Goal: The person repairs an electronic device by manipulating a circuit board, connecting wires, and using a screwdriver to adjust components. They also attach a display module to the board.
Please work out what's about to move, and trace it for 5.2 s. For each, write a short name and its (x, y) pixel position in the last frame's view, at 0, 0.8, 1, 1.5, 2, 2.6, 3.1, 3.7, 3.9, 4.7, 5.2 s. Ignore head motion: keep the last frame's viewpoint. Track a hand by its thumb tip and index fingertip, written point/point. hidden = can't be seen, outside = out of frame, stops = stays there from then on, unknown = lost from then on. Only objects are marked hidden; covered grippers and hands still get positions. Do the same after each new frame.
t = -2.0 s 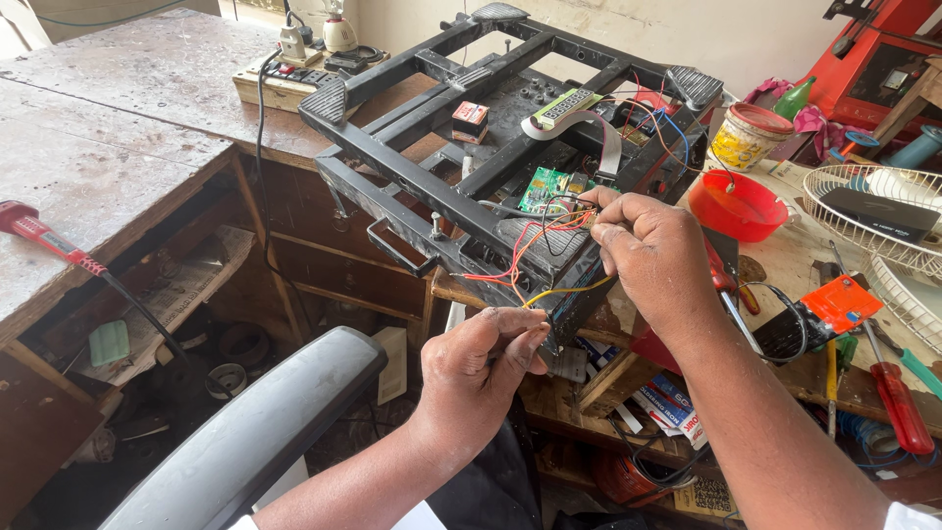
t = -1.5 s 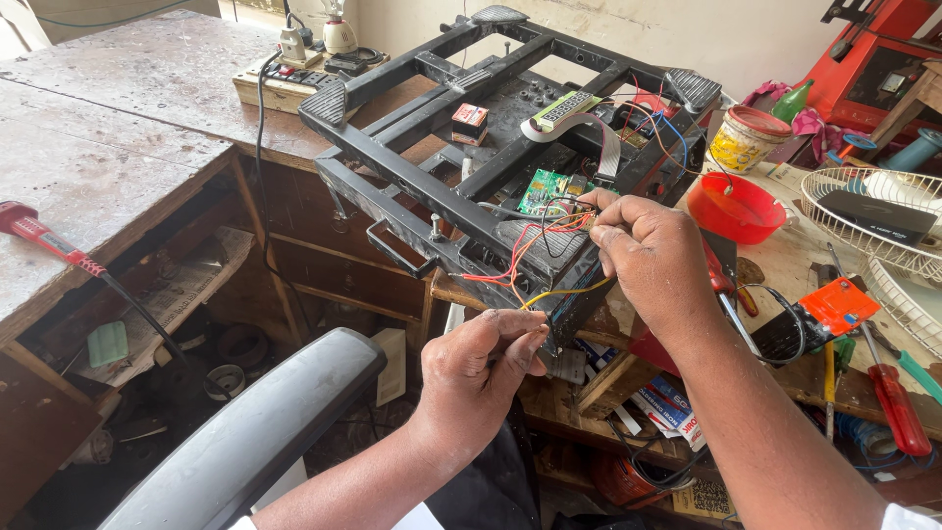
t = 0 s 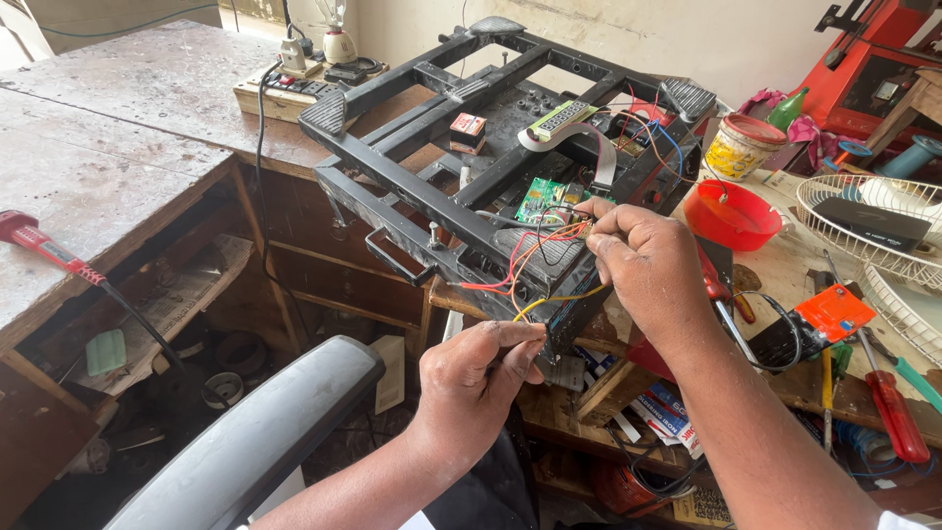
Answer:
yellow wire: (567, 297) (567, 297) (567, 297) (567, 297) (567, 297) (567, 297) (567, 297) (567, 297) (567, 297) (596, 278) (582, 269)
pale orange wire: (515, 274) (524, 274) (515, 273) (521, 286) (521, 286) (525, 272) (547, 262) (543, 260) (543, 267) (544, 263) (541, 277)
thin black wire: (546, 253) (551, 252) (546, 249) hidden hidden (618, 289) (618, 289) (618, 289) (618, 289) (618, 289) (603, 305)
left hand: (536, 348)/(536, 334) (526, 352)/(534, 340) (527, 362)/(536, 343) (547, 421)/(535, 378) (492, 400)/(444, 345) (533, 355)/(552, 328) (532, 335)/(540, 318) (520, 324)/(516, 313) (518, 324)/(511, 315) (503, 315)/(491, 309) (506, 316)/(487, 320)
right hand: (596, 239)/(588, 247) (592, 243)/(582, 251) (593, 244)/(582, 250) (621, 222)/(606, 206) (678, 220)/(672, 226) (673, 272)/(667, 281) (719, 299)/(708, 294) (721, 325)/(713, 313) (712, 343)/(710, 319) (654, 375)/(658, 352) (635, 380)/(639, 367)

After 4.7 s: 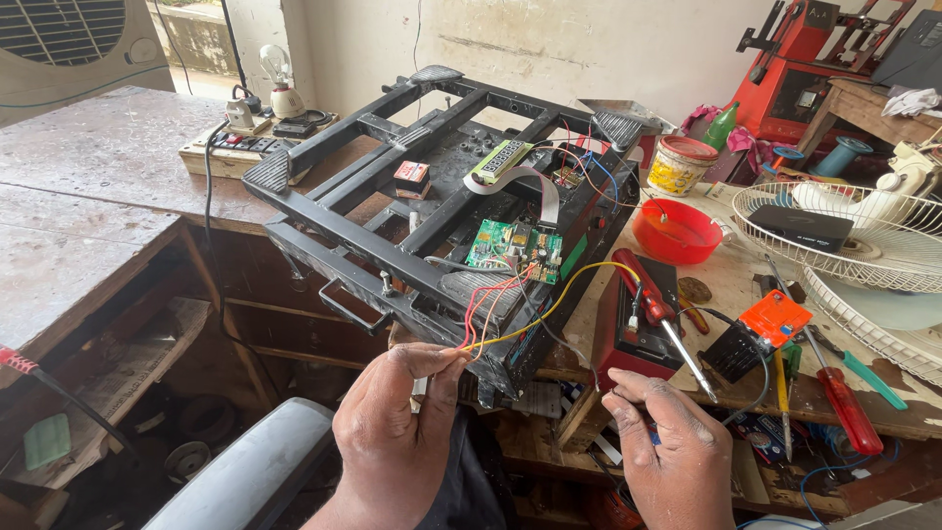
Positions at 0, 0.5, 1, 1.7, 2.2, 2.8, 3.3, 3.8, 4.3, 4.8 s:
pale orange wire: (493, 306) (491, 320) (495, 319) (511, 334) (508, 331) (507, 335) (501, 336) (482, 326) stops
thin black wire: (556, 337) (556, 340) (549, 345) (566, 329) (599, 302) (601, 302) (610, 288) (579, 321) (578, 326) (579, 329)
left hand: (457, 363)/(443, 358) (460, 364)/(440, 370) (432, 372)/(441, 358) (466, 398)/(474, 383) (454, 412)/(464, 397) (459, 426)/(469, 408) (448, 422)/(458, 403) (456, 423)/(462, 392) (465, 432)/(468, 400) (438, 410)/(441, 392)
right hand: (616, 401)/(618, 377) (601, 407)/(604, 393) (603, 379)/(604, 356) (612, 376)/(623, 344) (662, 363)/(681, 327) (667, 365)/(685, 330) (673, 365)/(686, 333) (643, 370)/(652, 334) (631, 373)/(643, 339) (630, 381)/(637, 349)

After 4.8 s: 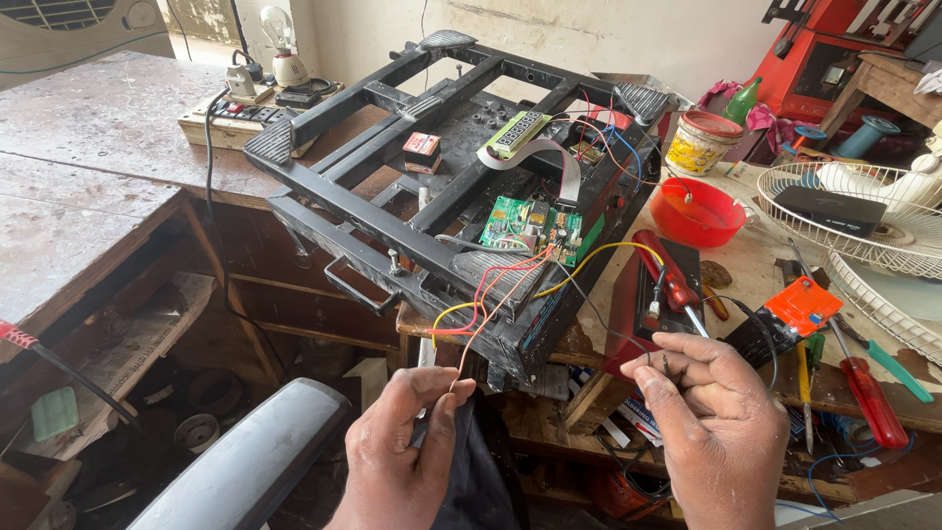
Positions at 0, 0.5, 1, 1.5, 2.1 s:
thin black wire: (596, 315) (576, 325) stops
left hand: (446, 397)/(450, 379) (436, 406)/(438, 377) (448, 374)/(435, 354) (437, 369)/(422, 344) (443, 375)/(432, 378)
right hand: (649, 371)/(658, 338) (650, 385)/(649, 353) (634, 378)/(634, 360) (648, 379)/(637, 365) (640, 386)/(632, 375)

